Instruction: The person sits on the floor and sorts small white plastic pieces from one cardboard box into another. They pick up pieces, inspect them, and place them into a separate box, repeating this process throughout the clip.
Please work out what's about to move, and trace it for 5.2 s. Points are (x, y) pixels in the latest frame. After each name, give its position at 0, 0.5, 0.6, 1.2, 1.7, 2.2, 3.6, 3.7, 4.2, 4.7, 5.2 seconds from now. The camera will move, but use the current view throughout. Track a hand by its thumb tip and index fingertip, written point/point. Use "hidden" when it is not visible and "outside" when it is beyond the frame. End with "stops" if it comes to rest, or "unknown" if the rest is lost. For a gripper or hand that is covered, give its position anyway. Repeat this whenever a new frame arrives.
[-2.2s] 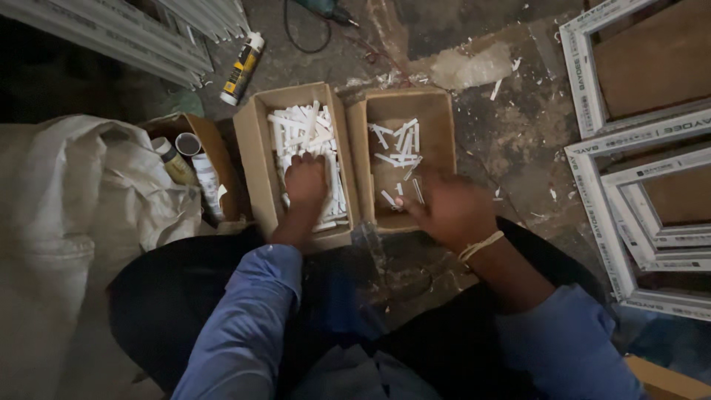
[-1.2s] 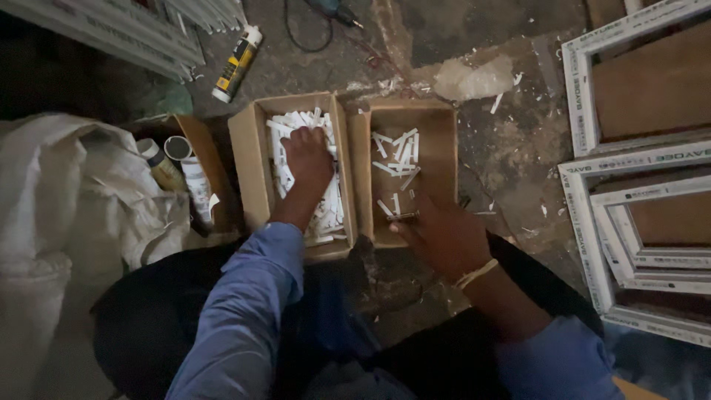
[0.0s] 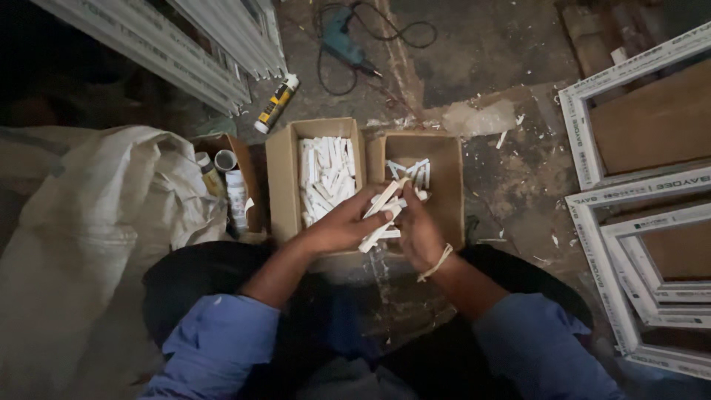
bunch of white plastic pieces: (382, 213) (345, 191) (341, 202) (344, 219) (361, 215) (352, 206) (323, 195) (333, 201) (347, 211) (366, 222) (333, 205)
white plastic strip with pegs: hidden hidden hidden (362, 191) (403, 184) (378, 215) (427, 196) (432, 196) (398, 222) (407, 214) (414, 206)
left hand: (391, 213)/(399, 187) (348, 190)/(338, 154) (338, 195)/(336, 180) (356, 206)/(350, 199) (383, 223)/(377, 214) (376, 213)/(373, 206) (336, 179)/(338, 178) (345, 193)/(347, 185) (369, 211)/(373, 204) (382, 225)/(385, 227) (335, 178)/(348, 189)
right hand: (410, 185)/(379, 193) (352, 159)/(342, 166) (343, 167)/(335, 177) (366, 177)/(357, 190) (422, 196)/(422, 190) (384, 224)/(390, 216) (434, 196)/(440, 201) (432, 197)/(443, 201) (403, 231)/(407, 225) (374, 249)/(374, 249) (415, 219)/(418, 214)

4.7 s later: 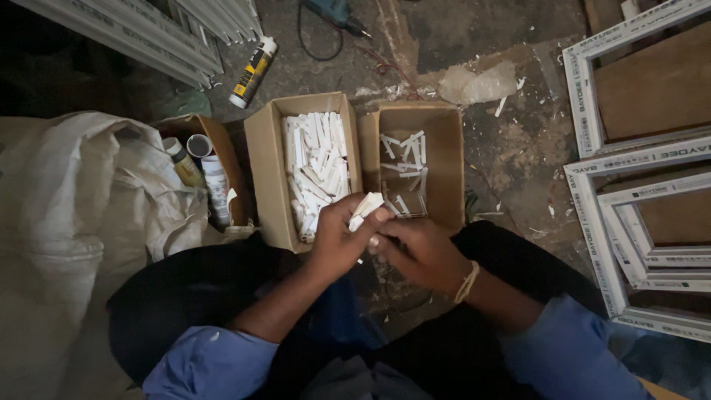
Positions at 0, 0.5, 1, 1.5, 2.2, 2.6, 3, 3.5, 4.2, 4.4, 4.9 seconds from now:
bunch of white plastic pieces: (363, 212) (325, 194) (363, 214) (359, 209) (357, 213) (361, 211) hidden hidden hidden hidden hidden
white plastic strip with pegs: (409, 204) (417, 193) (412, 195) (408, 196) (419, 204) (393, 211) (371, 218) (371, 213) (380, 211) (380, 214) (388, 204)
left hand: (382, 216)/(384, 216) (326, 165)/(341, 175) (376, 203)/(387, 200) (364, 191)/(377, 196) (360, 187)/(382, 207) (375, 208)/(375, 188) (379, 221)/(364, 190) (378, 216)/(347, 178) (380, 201)/(367, 191) (382, 199)/(368, 195) (390, 213)/(369, 176)
right hand: (374, 243)/(374, 242) (419, 208)/(421, 201) (375, 236)/(379, 224) (424, 201)/(423, 185) (424, 197)/(435, 186) (377, 241)/(375, 235) (381, 235)/(372, 216) (380, 233)/(373, 234) (387, 227)/(387, 218) (388, 224)/(386, 218) (398, 222)/(393, 205)

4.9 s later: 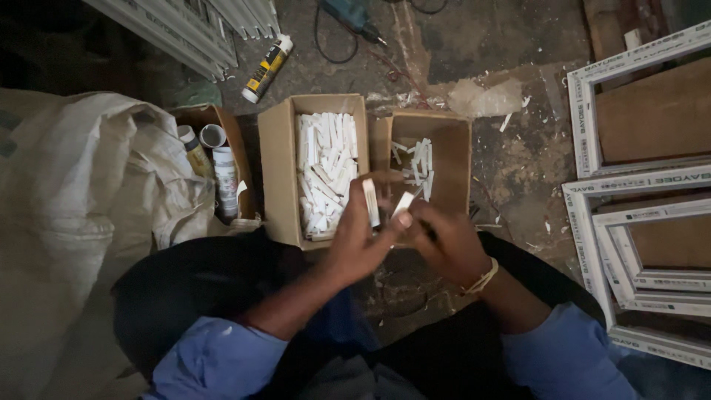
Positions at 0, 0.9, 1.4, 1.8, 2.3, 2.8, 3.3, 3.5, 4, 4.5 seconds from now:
white plastic strip with pegs: (402, 207) (406, 241) (411, 253) (395, 232) (401, 249) (404, 253) (405, 249) (402, 261) (407, 303) (410, 273)
white plastic strip with pegs: (371, 202) (385, 235) (374, 228) (369, 213) (381, 219) (372, 218) (379, 234) (362, 209) (359, 236) (353, 217)
left hand: (407, 215)/(386, 178) (405, 290)/(419, 239) (410, 305)/(403, 218) (400, 282)/(386, 196) (398, 296)/(402, 207) (399, 308)/(393, 213) (404, 305)/(398, 222) (396, 244)/(387, 181) (384, 283)/(382, 232) (399, 255)/(385, 217)
right hand: (410, 226)/(406, 209) (417, 238)/(404, 221) (420, 248)/(415, 251) (404, 261)/(398, 254) (405, 282)/(394, 271) (409, 286)/(400, 277) (415, 247)/(396, 233) (416, 256)/(395, 244) (414, 293)/(396, 288) (416, 264)/(404, 262)

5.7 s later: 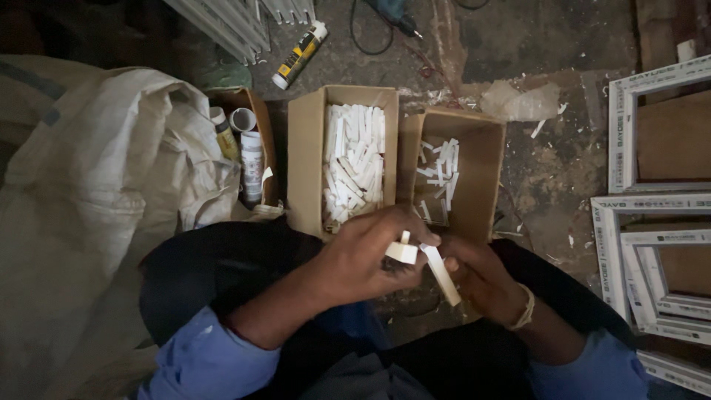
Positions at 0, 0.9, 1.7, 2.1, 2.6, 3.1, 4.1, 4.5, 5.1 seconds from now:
white plastic strip with pegs: (440, 273) (509, 230) (459, 255) (450, 263) (448, 264) (441, 280) (466, 281) (465, 285) (473, 283)
white plastic strip with pegs: (402, 251) (415, 204) (437, 265) (427, 256) (431, 252) (422, 274) (433, 305) (435, 295) (444, 289)
left hand: (425, 257)/(425, 234) (410, 221)/(437, 216) (434, 265)/(447, 226) (417, 253)/(446, 216) (429, 259)/(440, 235) (432, 268)/(439, 251) (416, 285)/(437, 260) (422, 284)/(439, 265) (438, 283)/(452, 260)
right hand: (450, 260)/(422, 256) (537, 224)/(513, 191) (445, 262)/(444, 240) (438, 273)/(436, 247) (438, 275)/(434, 244) (436, 290)/(432, 263) (448, 287)/(447, 284) (455, 286)/(454, 276) (462, 278)/(455, 268)

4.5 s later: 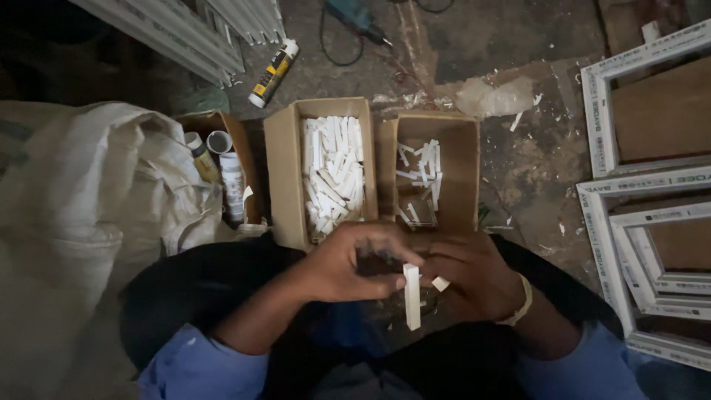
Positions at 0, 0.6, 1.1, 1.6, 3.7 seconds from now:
white plastic strip with pegs: (441, 283) (451, 281) (450, 281) (587, 254) hidden
white plastic strip with pegs: (412, 296) (422, 289) (425, 289) (392, 238) hidden
left hand: (398, 286)/(413, 266) (414, 284)/(425, 260) (403, 276)/(414, 257) (362, 221)/(367, 204) (423, 184)/(427, 164)
right hand: (432, 285)/(429, 275) (440, 276)/(431, 267) (440, 276)/(434, 266) (555, 230)/(556, 215) unknown

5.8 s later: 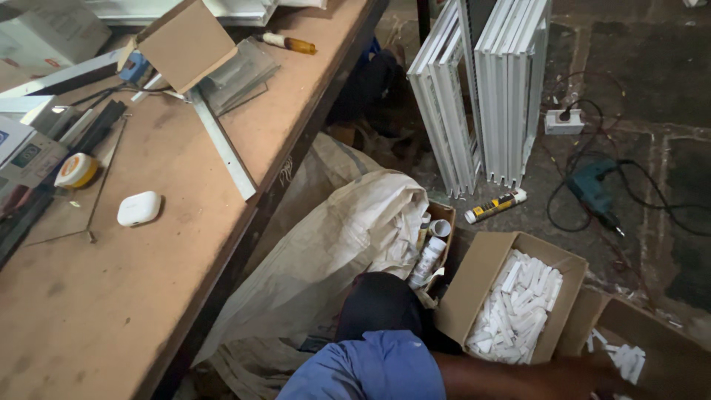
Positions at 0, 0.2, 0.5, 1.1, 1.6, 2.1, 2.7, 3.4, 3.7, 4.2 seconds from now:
white plastic strip with pegs: hidden hidden hidden hidden outside (583, 368) hidden hidden hidden hidden
small white plastic strip: hidden hidden hidden hidden hidden hidden hidden hidden (589, 340) (596, 393)
left hand: outside/(641, 396) outside/(646, 396) outside/(644, 387) outside outside (576, 348)/(567, 347) (561, 341)/(570, 333) (505, 332)/(505, 328) (576, 359)/(570, 334) (576, 392)/(578, 377)

